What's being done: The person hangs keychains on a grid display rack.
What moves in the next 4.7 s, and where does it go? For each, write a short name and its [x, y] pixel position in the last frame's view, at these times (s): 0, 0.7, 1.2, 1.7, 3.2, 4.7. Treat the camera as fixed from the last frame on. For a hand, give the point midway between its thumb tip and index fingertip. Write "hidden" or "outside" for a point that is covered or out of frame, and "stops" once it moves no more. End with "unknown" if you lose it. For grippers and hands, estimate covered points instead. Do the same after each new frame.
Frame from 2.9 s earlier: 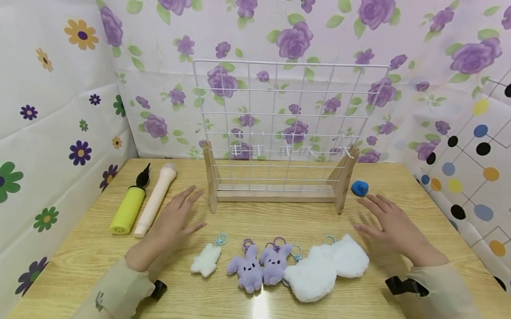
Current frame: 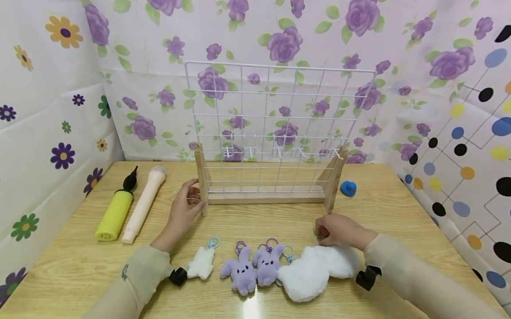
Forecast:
white fluffy plush keychain: [342, 262] [343, 263] [344, 263] [343, 263] [342, 245] [336, 195]
right hand: [314, 237] [314, 237] [316, 237] [319, 238] [346, 217] [345, 169]

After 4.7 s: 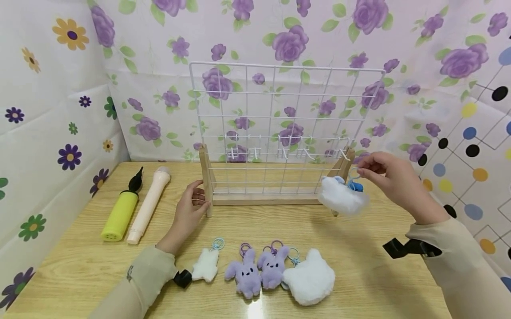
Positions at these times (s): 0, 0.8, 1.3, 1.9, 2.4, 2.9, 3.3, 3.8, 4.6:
white fluffy plush keychain: [343, 197] [339, 186] [335, 185] stops
right hand: [352, 170] [345, 159] [343, 159] [351, 152] [348, 165] [329, 198] [312, 218] [298, 233] [290, 247]

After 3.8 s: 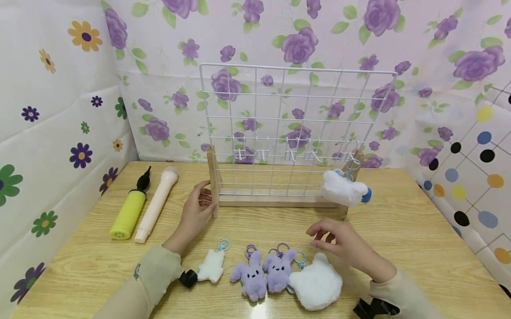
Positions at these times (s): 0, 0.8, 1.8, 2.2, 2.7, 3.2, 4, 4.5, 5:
white fluffy plush keychain: [317, 284] [316, 286] [317, 287] [318, 287] [319, 288] [320, 289] [323, 291] [327, 292] [332, 264]
right hand: [305, 236] [297, 250] [295, 253] [296, 253] [301, 254] [310, 253] [325, 253] [331, 252] [337, 238]

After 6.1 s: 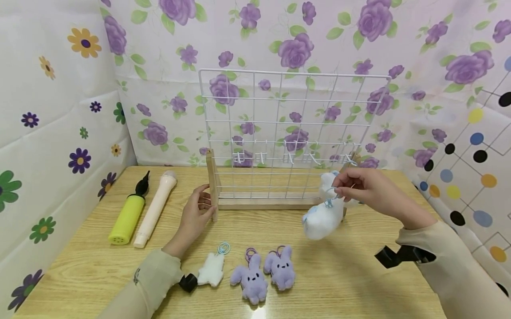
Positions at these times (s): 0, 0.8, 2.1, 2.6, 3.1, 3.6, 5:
white fluffy plush keychain: [323, 220] [314, 196] [304, 190] stops
right hand: [330, 190] [321, 166] [315, 164] [319, 161] [313, 177] [296, 203] [278, 243]

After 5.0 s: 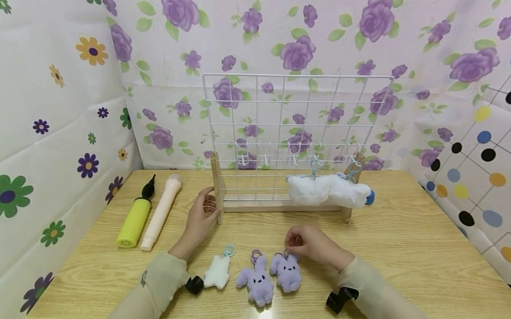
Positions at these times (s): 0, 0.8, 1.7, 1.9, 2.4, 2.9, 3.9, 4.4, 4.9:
purple plush bunny keychain: [287, 273] [288, 276] [289, 276] [289, 275] [289, 276] [288, 276] [292, 273] [296, 250] [294, 232]
right hand: [283, 245] [289, 252] [292, 256] [292, 257] [294, 256] [296, 251] [297, 240] [296, 224] [293, 204]

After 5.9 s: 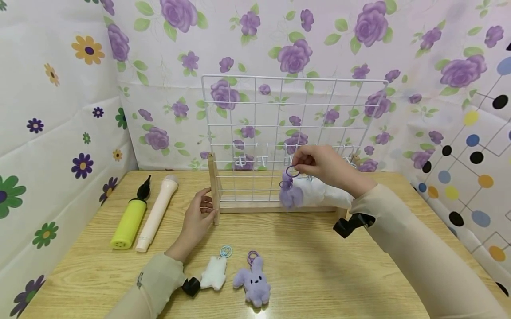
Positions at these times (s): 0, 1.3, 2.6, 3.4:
right hand: [291, 168] [290, 166] [294, 179] [282, 213]

